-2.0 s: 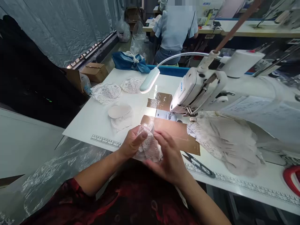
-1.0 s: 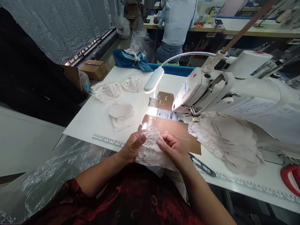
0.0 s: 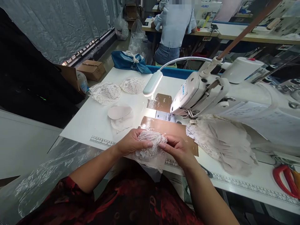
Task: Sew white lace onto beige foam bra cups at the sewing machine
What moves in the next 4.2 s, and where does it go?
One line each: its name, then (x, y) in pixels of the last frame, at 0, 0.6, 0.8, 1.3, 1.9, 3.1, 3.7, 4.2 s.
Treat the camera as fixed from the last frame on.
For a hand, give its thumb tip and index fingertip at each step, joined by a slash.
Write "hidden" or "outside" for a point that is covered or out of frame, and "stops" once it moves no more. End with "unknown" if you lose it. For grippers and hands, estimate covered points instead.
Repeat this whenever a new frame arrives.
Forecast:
white lace bra cup with beige foam: (151, 148) (157, 151) (153, 152) (151, 147) (155, 150) (160, 124) (158, 116) (157, 118)
left hand: (153, 146)/(155, 141) (142, 144)/(145, 130) (155, 152)/(156, 146) (156, 143)/(157, 141) (159, 128)/(153, 132) (169, 125)/(168, 124) (167, 121)/(170, 117) (158, 125)/(165, 124)
right hand: (160, 145)/(160, 149) (160, 147)/(164, 147) (156, 145)/(158, 146) (161, 138)/(162, 144) (167, 133)/(168, 137) (176, 131)/(167, 125) (177, 131)/(167, 124) (178, 127)/(170, 123)

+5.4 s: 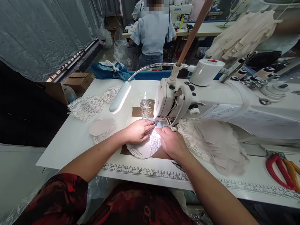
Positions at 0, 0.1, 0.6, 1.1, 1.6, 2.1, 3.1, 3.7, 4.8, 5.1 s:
white lace bra cup with beige foam: (145, 141) (145, 141) (145, 138) (141, 133) (142, 136) (143, 135) (143, 135) (144, 133) (142, 120) (142, 120)
left hand: (149, 134)/(156, 127) (148, 134)/(156, 126) (144, 136)/(152, 130) (143, 140)/(149, 137) (146, 135)/(145, 138) (147, 141)/(153, 141) (147, 142)/(156, 136) (147, 138)/(156, 132) (147, 126)/(155, 124) (147, 126)/(152, 122)
right hand: (163, 136)/(157, 131) (162, 136)/(156, 131) (178, 164)/(172, 157) (177, 153)/(172, 147) (161, 143)/(154, 139) (163, 147)/(155, 145) (165, 146)/(156, 144) (163, 142)/(156, 143) (164, 136)/(154, 128) (164, 135)/(155, 128)

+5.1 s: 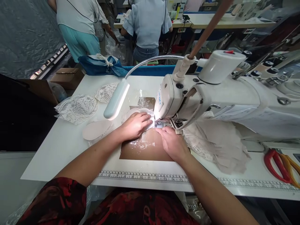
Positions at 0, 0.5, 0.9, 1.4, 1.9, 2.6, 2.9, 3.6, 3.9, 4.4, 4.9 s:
white lace bra cup with beige foam: (141, 121) (144, 136) (144, 137) (144, 136) (144, 134) (143, 123) stops
left hand: (147, 127)/(152, 122) (152, 135)/(154, 129) (151, 135)/(154, 128) (151, 136)/(155, 132) (150, 135)/(156, 129) (151, 133)/(156, 128) (150, 131)/(154, 126) (150, 137)/(155, 132) (152, 136)/(156, 132) (152, 138)/(154, 135) (151, 137)/(154, 135)

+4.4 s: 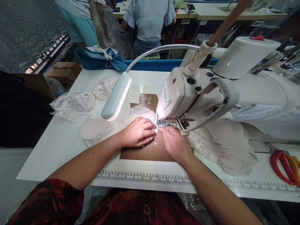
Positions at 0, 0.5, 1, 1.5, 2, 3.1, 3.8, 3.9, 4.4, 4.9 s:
white lace bra cup with beige foam: (143, 121) (143, 120) (143, 121) (143, 120) (142, 116) (134, 112) stops
white lace bra cup with beige foam: (96, 132) (96, 132) (96, 132) (96, 132) (96, 132) (88, 147) (145, 154) (145, 154) (145, 155) (150, 153)
left hand: (154, 138)/(156, 135) (153, 136)/(156, 135) (153, 138)/(156, 135) (154, 135)/(156, 133) (152, 128)/(155, 124) (81, 143)/(74, 150) (147, 142)/(147, 137) (153, 145)/(149, 137) (149, 135)/(149, 134) (157, 142)/(156, 135)
right hand: (166, 135)/(158, 129) (166, 136)/(157, 132) (166, 135)/(157, 128) (166, 137)/(156, 131) (166, 135)/(157, 128) (163, 135)/(157, 129) (158, 145)/(158, 148) (158, 145)/(158, 149) (157, 144)/(159, 146) (159, 139)/(157, 134)

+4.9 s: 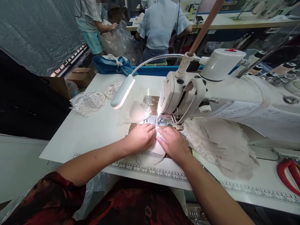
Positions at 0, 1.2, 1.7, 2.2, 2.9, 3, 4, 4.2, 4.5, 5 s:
white lace bra cup with beige foam: (149, 148) (144, 132) (144, 131) (145, 128) (144, 126) (144, 126) (145, 120) stops
left hand: (156, 137)/(156, 132) (153, 137)/(157, 131) (151, 134)/(155, 129) (153, 134)/(159, 130) (153, 131)/(159, 126) (153, 131)/(159, 126) (151, 130)/(156, 122) (150, 136)/(154, 126) (150, 132)/(154, 128) (150, 132)/(158, 127)
right hand: (158, 136)/(158, 132) (168, 130)/(162, 129) (165, 133)/(157, 129) (166, 130)/(160, 126) (164, 130)/(158, 126) (165, 131)/(157, 126) (165, 131)/(158, 126) stops

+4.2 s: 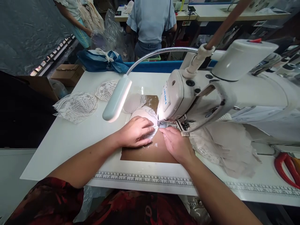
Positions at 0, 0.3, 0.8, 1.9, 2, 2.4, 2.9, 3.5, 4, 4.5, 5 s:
left hand: (151, 141)/(154, 130) (150, 137)/(154, 132) (150, 137)/(158, 130) (152, 135)/(148, 137) (151, 134)/(147, 137) (150, 131)/(145, 136) (151, 143)/(156, 140) (151, 143)/(156, 140) (154, 140)/(158, 134) (154, 137)/(157, 130) (153, 137)/(158, 130)
right hand: (167, 134)/(158, 129) (166, 136)/(156, 130) (167, 136)/(158, 129) (165, 141)/(157, 138) (165, 141)/(156, 137) (162, 143)/(154, 140) (164, 146)/(157, 144) (168, 144)/(159, 142) (167, 145)/(158, 142) (167, 144)/(158, 143) (167, 141)/(159, 140)

